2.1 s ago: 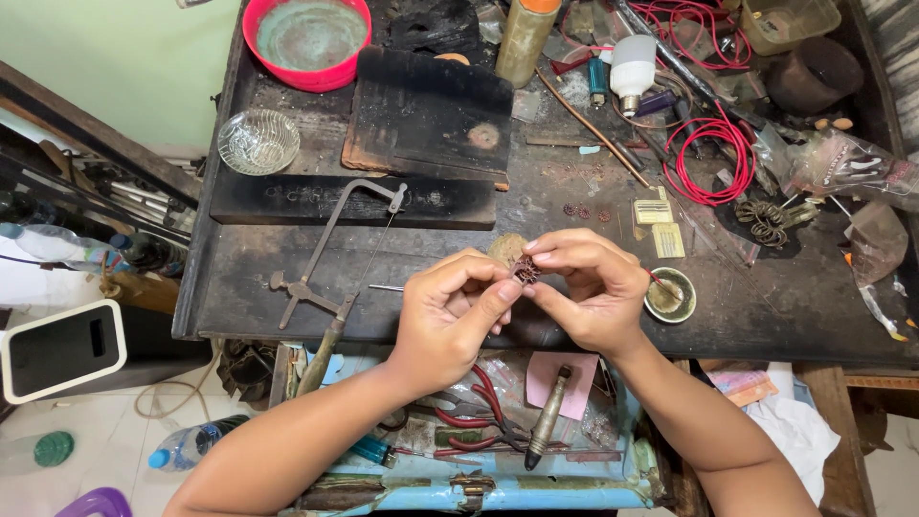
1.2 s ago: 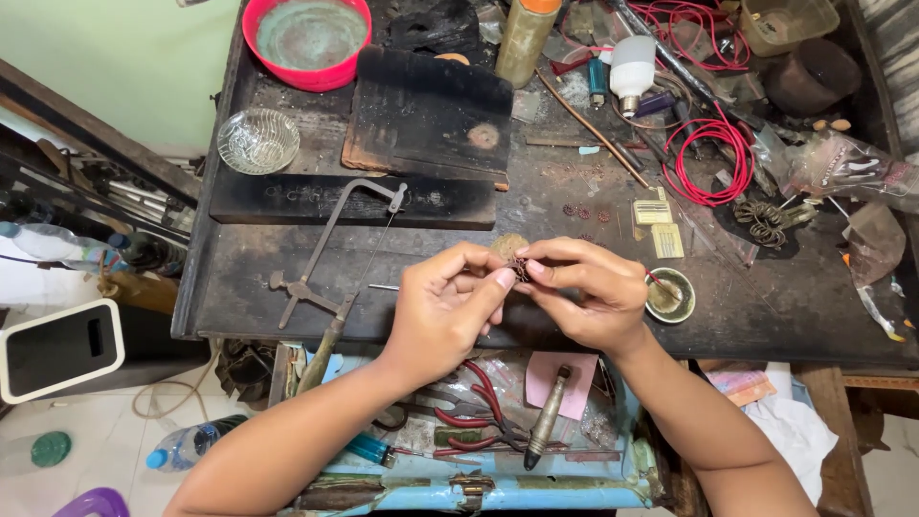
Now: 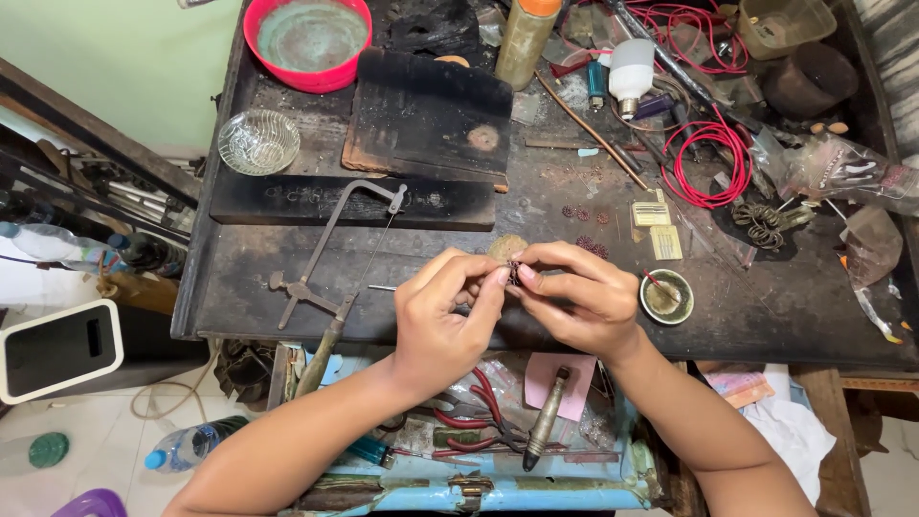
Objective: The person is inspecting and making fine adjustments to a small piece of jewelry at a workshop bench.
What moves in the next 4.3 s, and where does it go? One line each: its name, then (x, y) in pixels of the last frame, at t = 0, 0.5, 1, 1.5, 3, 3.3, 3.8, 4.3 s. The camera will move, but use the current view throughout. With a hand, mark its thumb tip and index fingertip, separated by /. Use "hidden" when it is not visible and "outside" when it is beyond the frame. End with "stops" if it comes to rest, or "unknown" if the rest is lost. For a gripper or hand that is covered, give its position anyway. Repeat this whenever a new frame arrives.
left hand: (498, 270)/(502, 267) (496, 269)/(500, 266) (493, 271)/(500, 270) (492, 270)/(500, 272) (511, 288)/(514, 283) (505, 283)/(505, 280) stops
right hand: (515, 279)/(517, 281) (512, 277)/(515, 282) (512, 279)/(514, 287) (508, 277)/(513, 286) (528, 285)/(531, 265) (524, 285)/(528, 276) (518, 288)/(523, 283) (515, 289)/(522, 284)

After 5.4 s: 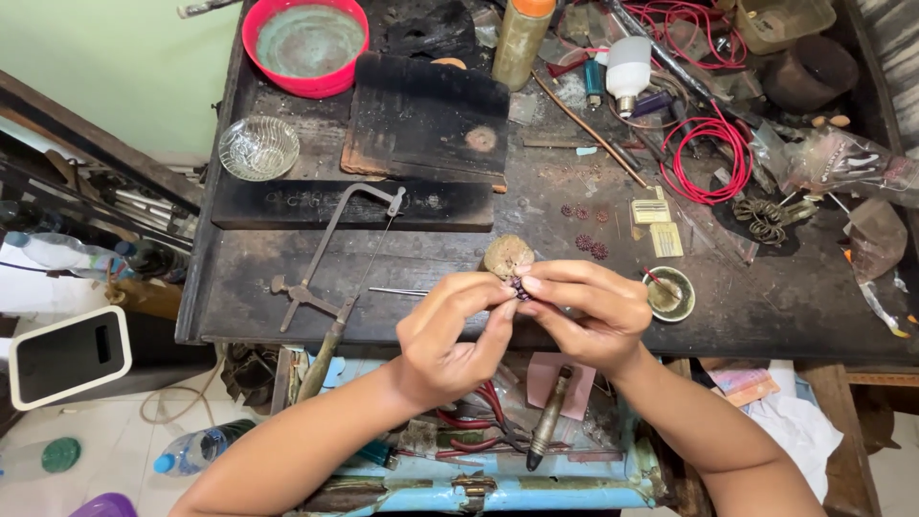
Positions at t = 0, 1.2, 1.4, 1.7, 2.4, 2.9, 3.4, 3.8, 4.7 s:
ornate copper ring: (521, 289) (520, 269) (518, 265) (519, 267) (519, 268) (518, 268) (518, 266) (520, 258) (528, 234)
left hand: (512, 298)/(509, 295) (506, 291)/(506, 281) (499, 281)/(502, 269) (504, 274)/(509, 272) (506, 279)/(510, 282) (506, 276)/(506, 281) (507, 275)/(505, 280) (495, 267)/(503, 273) (356, 319)/(341, 315)
right hand: (524, 300)/(529, 290) (521, 280)/(527, 260) (523, 280)/(534, 239) (508, 288)/(518, 248) (507, 296)/(521, 245) (505, 291)/(516, 251) (509, 289)/(519, 247) (515, 278)/(523, 239) (515, 259)/(525, 216)

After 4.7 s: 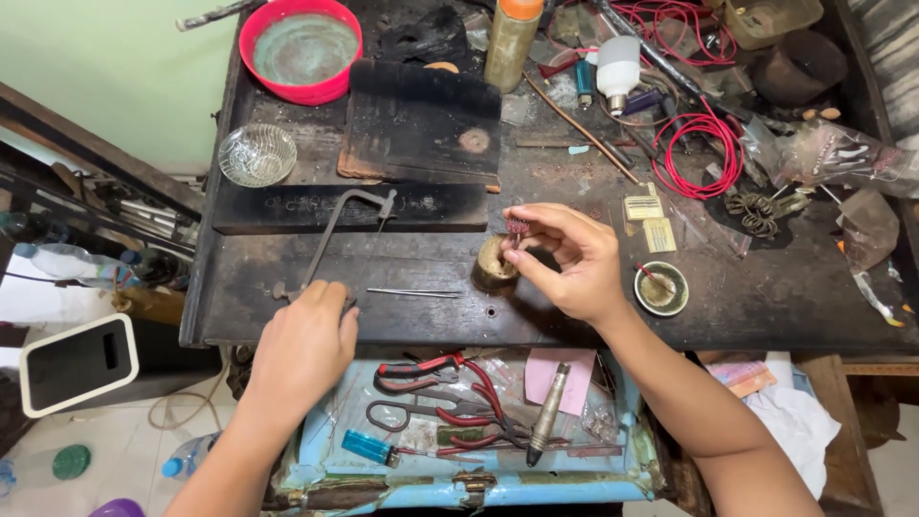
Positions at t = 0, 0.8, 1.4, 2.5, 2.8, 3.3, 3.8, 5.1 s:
ornate copper ring: (517, 230) (513, 237) (513, 239) (513, 250) stops
jeweler's saw: (327, 284) (453, 417) (442, 425) stops
left hand: (353, 317)/(338, 314) (475, 423)/(459, 410) (507, 257)/(506, 254) (500, 254)/(507, 256) stops
right hand: (505, 255)/(514, 212) (506, 257)/(509, 224) (504, 257)/(513, 221) (497, 265)/(511, 231) stops

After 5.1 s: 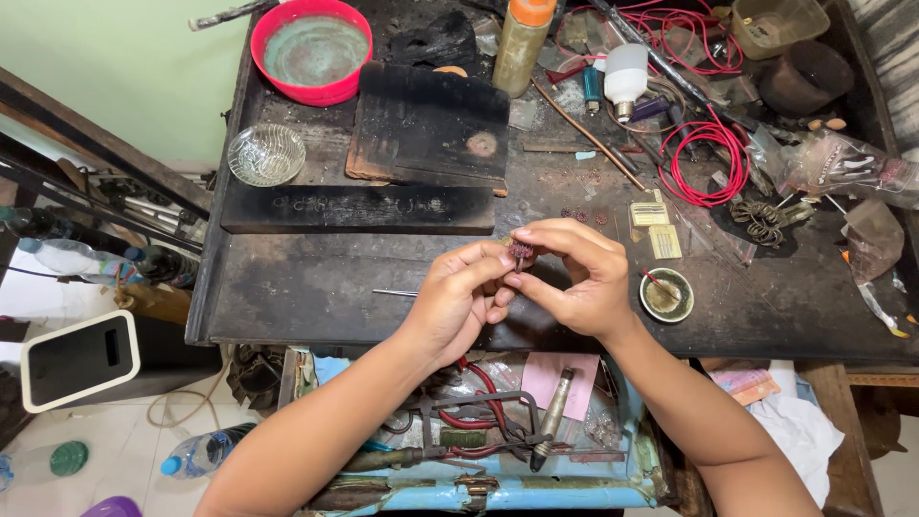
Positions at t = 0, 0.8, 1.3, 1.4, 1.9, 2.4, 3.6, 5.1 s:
ornate copper ring: (521, 254) (521, 255) (532, 245) (529, 251) (521, 260) (506, 252) (505, 256) (529, 210)
left hand: (508, 260)/(514, 264) (508, 261)/(512, 265) (499, 263)/(497, 233) (507, 268)/(505, 238) (511, 272)/(517, 243) (500, 263)/(517, 244) (503, 266)/(515, 242) (456, 234)/(455, 212)
right hand: (505, 271)/(520, 234) (505, 272)/(518, 237) (511, 268)/(532, 224) (515, 273)/(530, 231) (525, 275)/(531, 229) (514, 266)/(526, 247) (511, 272)/(522, 241) (529, 221)/(532, 204)

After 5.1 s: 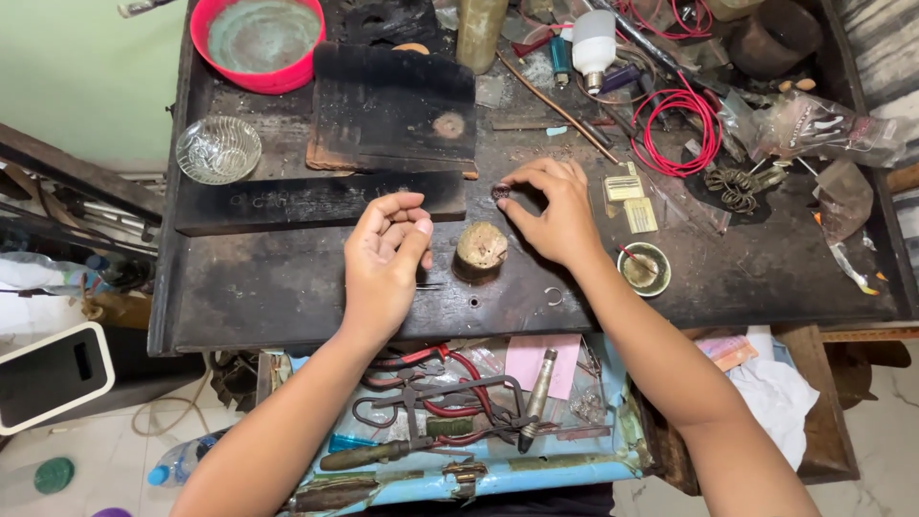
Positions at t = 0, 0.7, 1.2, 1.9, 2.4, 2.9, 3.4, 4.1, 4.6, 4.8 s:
thin open ring band: hidden hidden (592, 284) (544, 256) (504, 233) (504, 242) (477, 256) (475, 245) stops
thin open ring band: (553, 296) (553, 296) (553, 296) (553, 296) hidden hidden hidden hidden (502, 241) (502, 250)
left hand: (425, 224)/(422, 201) (426, 225)/(423, 202) (417, 223)/(411, 198) (435, 233)/(432, 210) (460, 256)/(460, 228) (469, 271)/(465, 239) (469, 260)/(471, 257) (453, 245)/(465, 237) stops
right hand: (503, 204)/(505, 186) (501, 211)/(504, 187) (605, 214)/(614, 193) (553, 233)/(558, 222) (501, 258)/(514, 206) (514, 261)/(517, 213) (517, 278)/(504, 234) (554, 291)/(553, 263) (500, 255)/(513, 222) (494, 265)/(519, 215)

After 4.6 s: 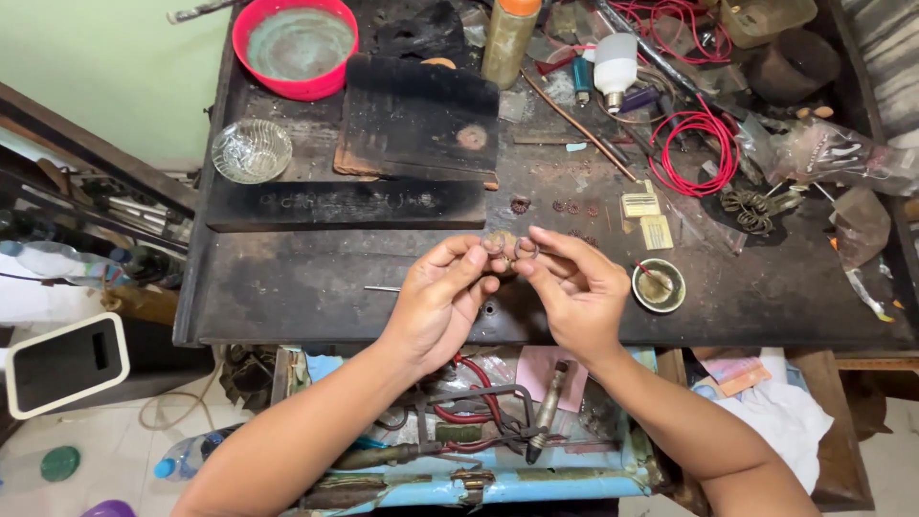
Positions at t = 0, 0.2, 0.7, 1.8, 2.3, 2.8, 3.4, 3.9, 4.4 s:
jeweler's saw: (444, 422) (444, 422) (444, 422) (444, 422) (463, 423) (482, 421) (432, 396) stops
thin open ring band: (495, 247) (499, 248) (500, 253) (435, 252) stops
thin open ring band: (526, 248) (524, 257) (524, 255) (543, 246) stops
small red-handled pliers: (478, 444) (478, 444) (478, 444) (478, 444) (478, 444) hidden hidden hidden (509, 464)
left hand: (478, 251)/(488, 243) (481, 254)/(490, 247) (478, 258)/(486, 251) (458, 323)/(459, 329) (446, 382)/(449, 382) (479, 459)/(493, 394) (520, 429)/(519, 423) (501, 445)/(509, 446) (505, 467)/(506, 459)
right hand: (522, 262)/(537, 231) (516, 272)/(543, 224) (524, 269)/(553, 219) (539, 259)/(567, 215) (543, 247)/(555, 223) (545, 247)/(557, 220) (547, 263)/(561, 219) (555, 259)/(553, 226) (563, 253)/(557, 228)

